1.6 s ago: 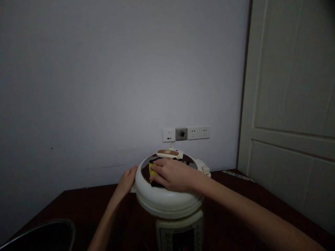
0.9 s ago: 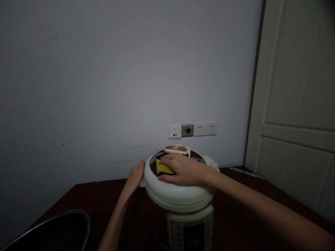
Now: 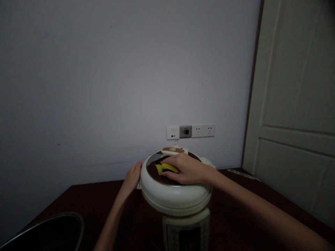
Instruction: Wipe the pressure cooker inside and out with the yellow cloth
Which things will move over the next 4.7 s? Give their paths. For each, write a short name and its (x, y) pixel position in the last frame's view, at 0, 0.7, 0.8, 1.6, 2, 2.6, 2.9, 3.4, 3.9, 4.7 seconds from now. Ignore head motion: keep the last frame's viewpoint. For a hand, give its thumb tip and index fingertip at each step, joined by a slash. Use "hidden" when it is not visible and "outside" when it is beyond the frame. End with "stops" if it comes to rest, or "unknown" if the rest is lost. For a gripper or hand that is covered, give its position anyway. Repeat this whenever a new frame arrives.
yellow cloth with black trim: (166, 167) (186, 169) (187, 169) (165, 177) (178, 180) (168, 179) (167, 174) (169, 185) (130, 153) (166, 145)
left hand: (143, 161)/(148, 169) (142, 161)/(147, 170) (142, 161)/(147, 170) (138, 161)/(139, 155) (167, 197)/(171, 172) (157, 152)/(155, 151) (157, 159)/(152, 148) (165, 207)/(169, 177) (134, 143)/(131, 149) (164, 150)/(159, 156)
right hand: (163, 175)/(164, 173) (186, 177)/(179, 172) (188, 175)/(181, 171) (161, 178)/(158, 163) (190, 203)/(176, 171) (171, 182)/(166, 150) (168, 172)/(162, 152) (162, 164)/(154, 160) (202, 160)/(198, 153) (201, 170)/(198, 160)

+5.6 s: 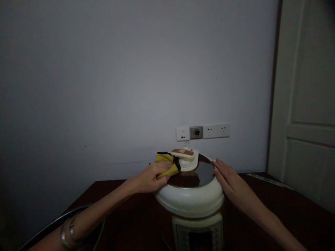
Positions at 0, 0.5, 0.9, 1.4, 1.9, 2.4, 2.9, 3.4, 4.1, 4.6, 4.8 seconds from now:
yellow cloth with black trim: (167, 164) (153, 142) (171, 149) (163, 165) (161, 135) (195, 158) (183, 151) (190, 150) (193, 151) (192, 148) (196, 152)
left hand: (168, 177)/(174, 181) (155, 138)/(157, 142) (172, 156)/(173, 161) (168, 180)/(174, 173) (161, 132)/(164, 136) (199, 166)/(202, 152) (181, 156)/(188, 149) (189, 152)/(192, 153) (194, 151)/(193, 155) (192, 151)/(192, 155) (198, 153)/(197, 157)

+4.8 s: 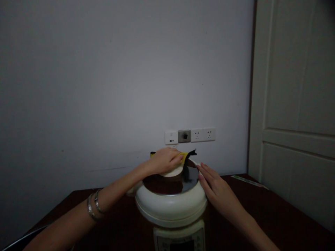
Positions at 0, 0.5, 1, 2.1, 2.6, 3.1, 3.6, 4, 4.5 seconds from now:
yellow cloth with black trim: (182, 156) (165, 150) (168, 141) (173, 149) (156, 156) (149, 167) (163, 188) (157, 195) (204, 138)
left hand: (184, 158)/(182, 162) (163, 150)/(165, 158) (168, 133)/(168, 140) (172, 150)/(175, 153) (157, 158)/(159, 162) (145, 175)/(152, 174) (159, 204)/(174, 201) (147, 144)/(155, 157) (149, 145)/(151, 144)

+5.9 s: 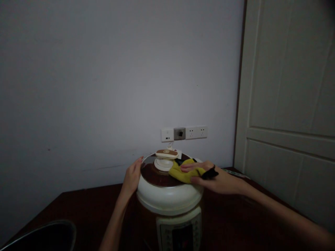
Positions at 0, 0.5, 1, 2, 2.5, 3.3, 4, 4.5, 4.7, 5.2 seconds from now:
yellow cloth with black trim: (188, 172) (183, 145) (191, 154) (202, 165) (210, 173) (205, 174) (142, 183) (152, 200) (187, 202) (183, 147)
left hand: (141, 160)/(145, 157) (142, 160)/(146, 158) (142, 160)/(146, 158) (141, 160)/(146, 158) (141, 161)/(146, 158) (133, 160)/(137, 158) (130, 165)/(138, 162) (139, 167)/(142, 166) (140, 166)/(143, 166) (142, 164)/(144, 166)
right hand: (193, 182)/(186, 177) (183, 142)/(181, 143) (191, 154)/(191, 158) unknown

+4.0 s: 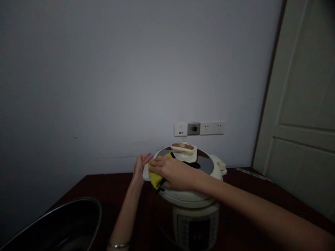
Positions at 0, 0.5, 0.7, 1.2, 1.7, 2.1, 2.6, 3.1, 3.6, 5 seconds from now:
yellow cloth with black trim: (158, 172) (169, 189) (206, 195) (199, 141) (201, 154) (192, 168) (182, 167) (163, 160) (194, 167) (170, 140)
left hand: (144, 155)/(152, 153) (153, 157)/(156, 157) (154, 156)/(157, 157) (157, 155)/(158, 157) (157, 155)/(158, 157) (157, 155)/(158, 157) (157, 155)/(158, 157) (157, 156)/(158, 157) (155, 155)/(154, 155) (174, 144)/(176, 145)
right hand: (158, 181)/(150, 174) (173, 214)/(163, 202) (212, 213)/(200, 212) (198, 142)/(199, 144) (199, 158)/(195, 159) (196, 174)/(181, 166) (189, 172)/(180, 167) (168, 160)/(167, 160) (205, 175)/(191, 171) (223, 198)/(218, 172)

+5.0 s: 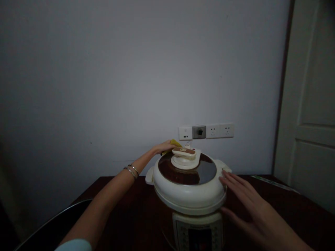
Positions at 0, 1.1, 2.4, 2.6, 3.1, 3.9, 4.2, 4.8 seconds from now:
yellow cloth with black trim: (173, 144) (146, 172) (135, 227) (132, 177) (156, 163) (211, 191) (222, 172) (205, 184)
left hand: (177, 148)/(179, 149) (153, 162)/(157, 165) (141, 203)/(145, 203) (135, 164)/(136, 167) (161, 168)/(162, 160) outside/(236, 210) (244, 214)/(235, 202) (202, 202)/(215, 192)
right hand: (225, 207)/(220, 179) (214, 209)/(222, 176) (217, 211)/(224, 177) (216, 211)/(223, 177) (215, 211)/(222, 176) (248, 194)/(239, 169) (269, 197)/(255, 172) (272, 224)/(253, 198)

